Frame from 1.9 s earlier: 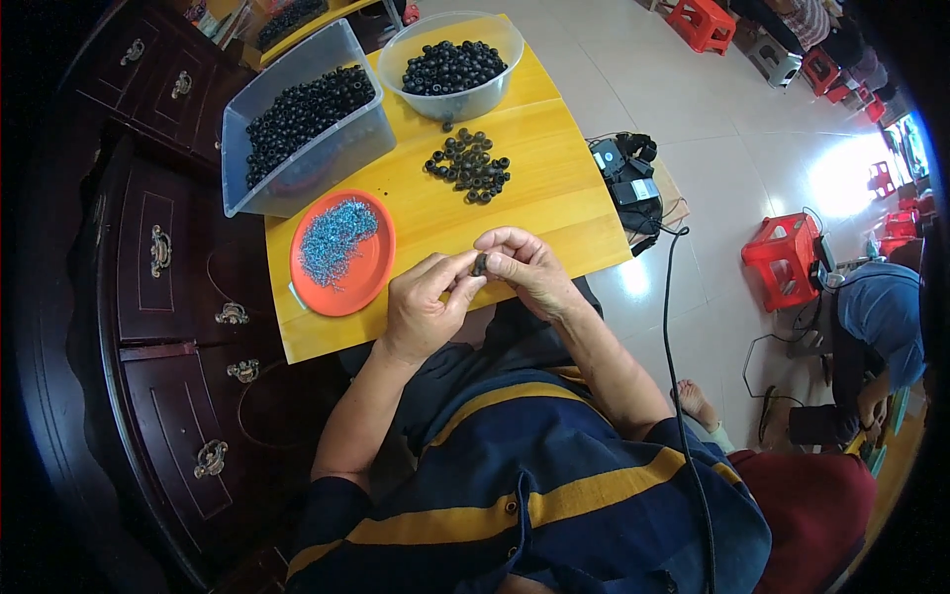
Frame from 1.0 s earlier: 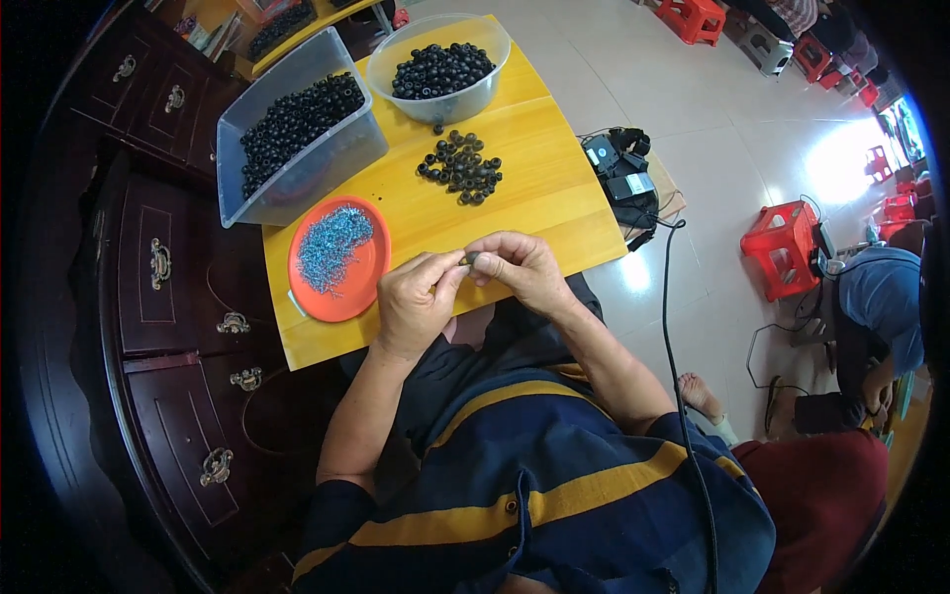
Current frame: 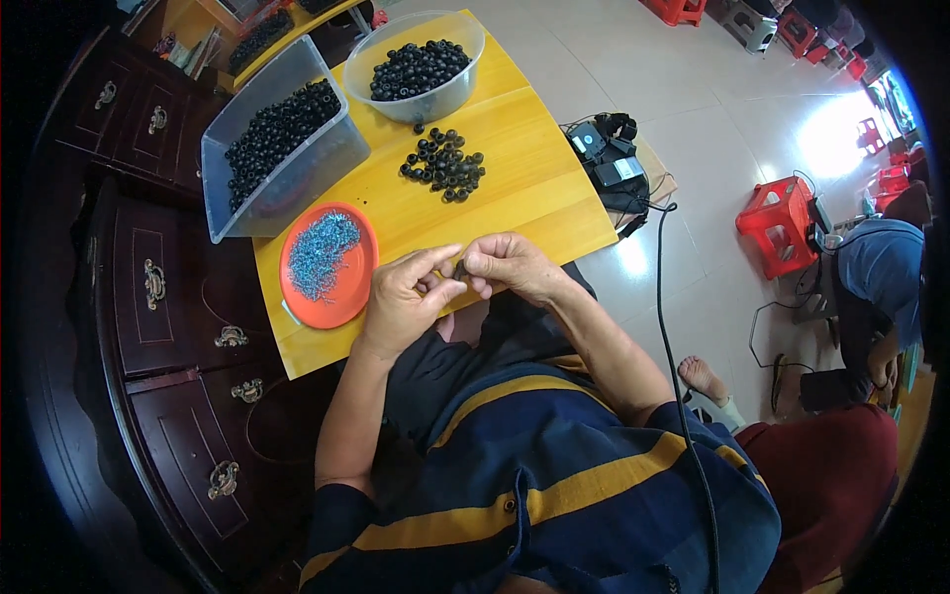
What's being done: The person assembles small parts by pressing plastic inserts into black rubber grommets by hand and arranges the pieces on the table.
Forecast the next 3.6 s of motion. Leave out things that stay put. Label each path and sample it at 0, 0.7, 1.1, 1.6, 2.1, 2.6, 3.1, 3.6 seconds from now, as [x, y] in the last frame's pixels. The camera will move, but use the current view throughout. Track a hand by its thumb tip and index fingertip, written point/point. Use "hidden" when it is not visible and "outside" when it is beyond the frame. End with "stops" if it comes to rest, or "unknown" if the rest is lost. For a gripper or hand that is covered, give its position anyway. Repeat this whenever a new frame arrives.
left hand: [458, 285]/[459, 256] [462, 293]/[459, 269] [464, 299]/[468, 265] [472, 297]/[471, 267] [461, 278]/[458, 259] [451, 266]/[447, 256] [452, 267]/[446, 260] [461, 277]/[456, 250]
right hand: [465, 252]/[465, 273] [465, 264]/[460, 288] [465, 269]/[466, 287] [467, 277]/[468, 292] [467, 252]/[468, 267] [467, 244]/[463, 256] [465, 245]/[462, 261] [465, 253]/[462, 276]

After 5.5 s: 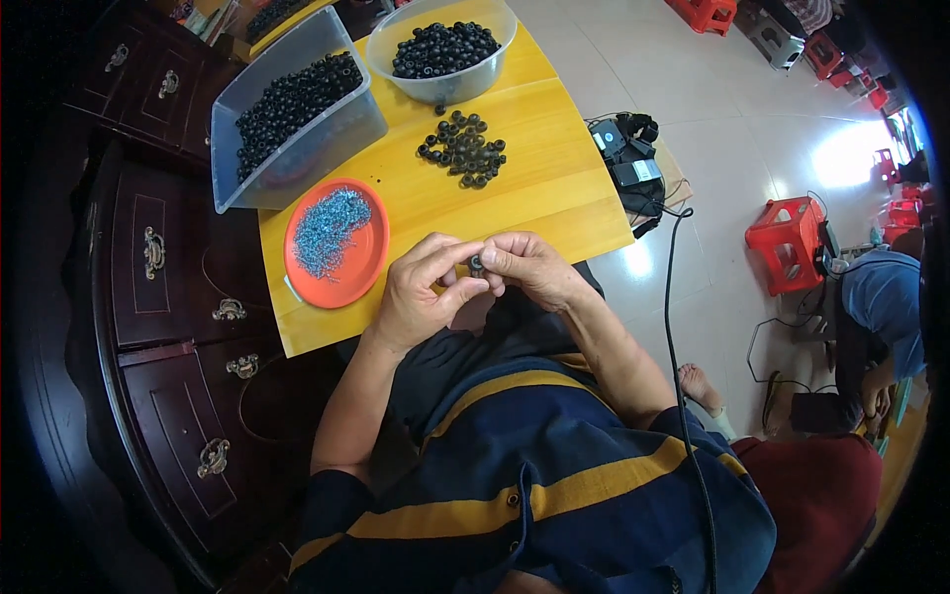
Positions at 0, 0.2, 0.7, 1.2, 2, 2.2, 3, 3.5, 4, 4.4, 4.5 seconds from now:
left hand: [481, 282]/[480, 248] [482, 282]/[483, 245] [485, 283]/[483, 252] [485, 274]/[484, 248] [465, 285]/[452, 252] [437, 277]/[434, 269] [440, 269]/[438, 269] [389, 265]/[385, 253] [363, 247]/[361, 246] [358, 244]/[353, 241] [371, 247]/[366, 243]
right hand: [486, 248]/[482, 272] [486, 249]/[483, 273] [483, 257]/[482, 278] [487, 249]/[492, 276] [467, 251]/[469, 263] [457, 139]/[463, 145] [512, 177]/[509, 158] [501, 182]/[492, 166] [504, 179]/[496, 161] stops

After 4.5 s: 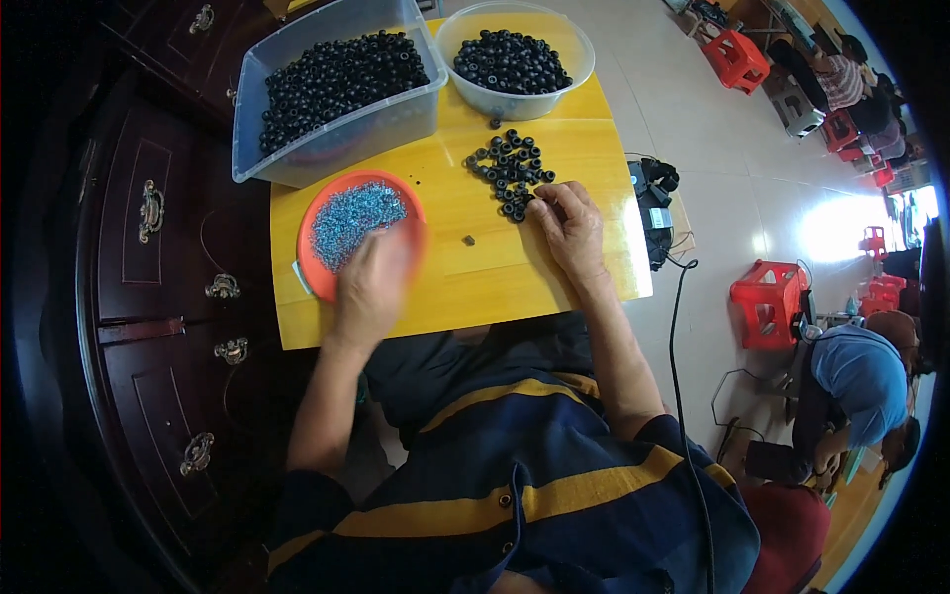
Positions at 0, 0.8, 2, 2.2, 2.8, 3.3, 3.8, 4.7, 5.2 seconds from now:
black rubber grommet: hidden [515, 217] [435, 240] [435, 240] [468, 244] [500, 250] [503, 249] [489, 272] [515, 242]
tiny blue metal spring: hidden hidden hidden hidden [459, 285] [487, 256] [489, 255] [481, 270] hidden
left hand: [404, 254]/[400, 249] [472, 266]/[471, 261] [480, 279]/[481, 274] [461, 286]/[463, 281] [456, 286]/[454, 281] [478, 255]/[480, 249] [480, 261]/[483, 252] [475, 269]/[477, 265] [491, 262]/[497, 230]
right hand: [538, 205]/[543, 193] [520, 228]/[524, 213] [486, 239]/[483, 218] [448, 249]/[443, 222] [469, 249]/[465, 244] [510, 245]/[496, 240] [504, 252]/[494, 241] [486, 280]/[487, 260] [515, 248]/[508, 233]

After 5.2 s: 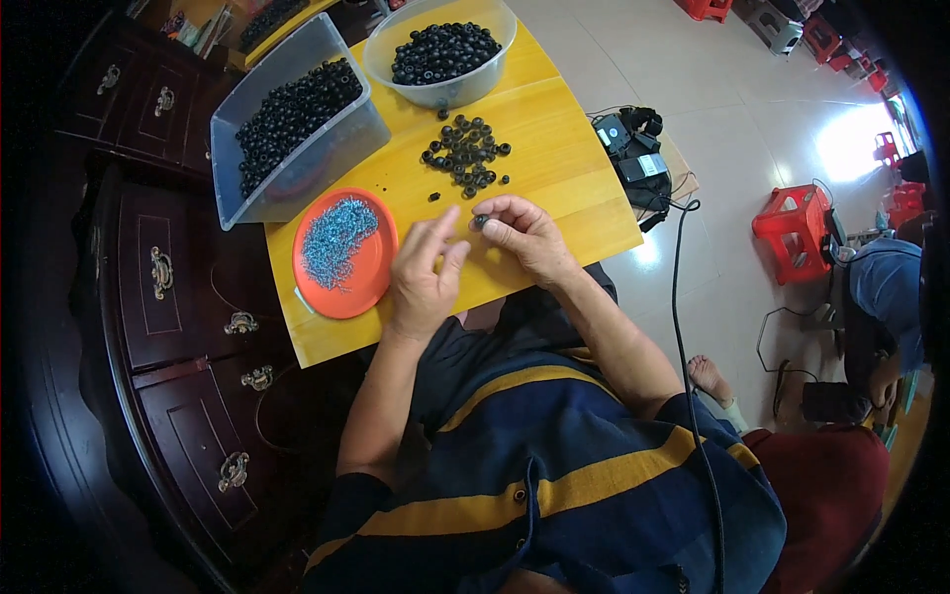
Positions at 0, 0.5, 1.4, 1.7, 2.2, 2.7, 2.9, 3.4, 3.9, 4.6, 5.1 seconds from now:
black rubber grommet: [481, 221] [498, 215] [488, 220] [487, 220] [489, 222] [487, 224] [486, 225] [488, 232] stops
small black plastic insert: [433, 196] [439, 199] [475, 222] [473, 221] [481, 220] [481, 224] hidden hidden hidden hidden hidden
left hand: [462, 245]/[457, 214] [442, 205]/[435, 199] [470, 227]/[470, 217] [465, 226]/[463, 217] [474, 227]/[472, 217] [475, 233]/[473, 223] [476, 235]/[476, 227] [483, 245]/[482, 220] [496, 256]/[500, 228] stops
right hand: [484, 227]/[475, 214] [502, 216]/[491, 205] [494, 219]/[482, 209] [495, 218]/[485, 210] [494, 220]/[484, 211] [492, 224]/[483, 216] [493, 223]/[481, 217] [497, 223]/[484, 216] [504, 227]/[501, 223] stops

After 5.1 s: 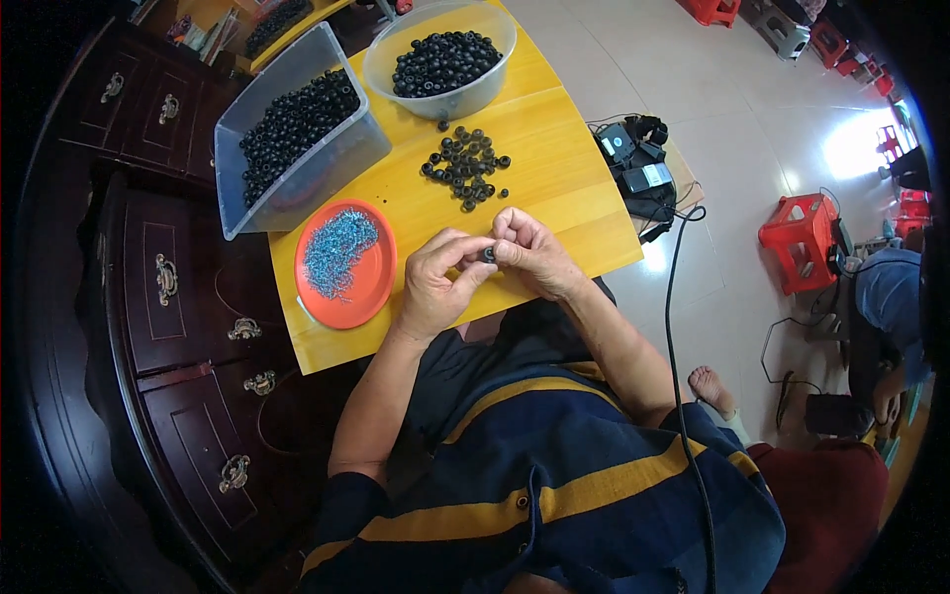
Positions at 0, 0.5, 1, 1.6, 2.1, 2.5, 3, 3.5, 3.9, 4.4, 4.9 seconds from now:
black rubber grommet: [503, 162] [503, 162] [503, 162] [503, 162] [503, 162] [503, 162] [516, 166] [489, 235] [483, 252] [489, 277] [498, 270]
tiny blue metal spring: hidden hidden hidden hidden hidden hidden [387, 264] [464, 256] [474, 257] hidden hidden
left hand: [493, 265]/[494, 245] [490, 274]/[487, 248] [422, 295]/[421, 295] [374, 256]/[369, 244] [386, 259]/[384, 248] [377, 254]/[377, 250] [382, 270]/[384, 261] [457, 264]/[464, 254] [469, 262]/[467, 255] [487, 280]/[486, 269] [496, 275]/[499, 260]
right hand: [498, 244]/[500, 236] [492, 248]/[495, 234] [480, 69]/[484, 56] [520, 175]/[520, 163] [520, 178]/[518, 169] [515, 164]/[514, 148] [518, 168]/[520, 165] [503, 223]/[489, 221] [490, 245]/[484, 242] [494, 270]/[488, 269] [507, 260]/[493, 261]

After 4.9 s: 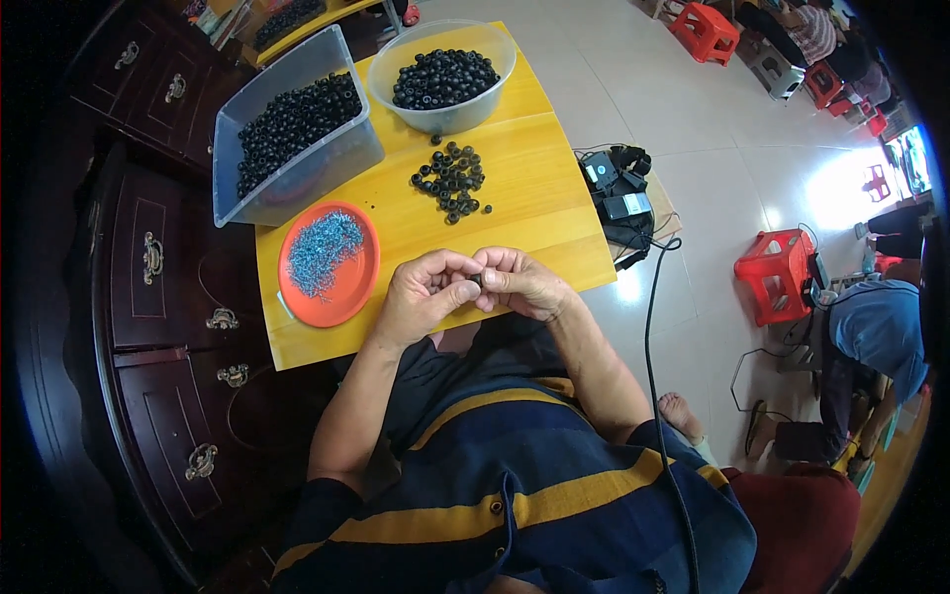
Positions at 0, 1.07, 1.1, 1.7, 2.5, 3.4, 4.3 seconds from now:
black rubber grommet: [477, 281] [511, 237] [511, 239] [479, 239] [457, 261] [458, 262] [457, 297]
small black plastic insert: [487, 209] hidden hidden hidden [448, 261] [451, 264] hidden
left hand: [474, 285]/[478, 271] [488, 225]/[486, 212] [489, 227]/[487, 216] [439, 246]/[443, 233] [445, 267]/[443, 257] [447, 268]/[444, 261] [455, 314]/[464, 279]
right hand: [485, 272]/[472, 272] [525, 234]/[509, 231] [525, 235]/[508, 231] [493, 236]/[478, 231] [467, 258]/[455, 252] [470, 256]/[461, 254] [466, 291]/[464, 271]

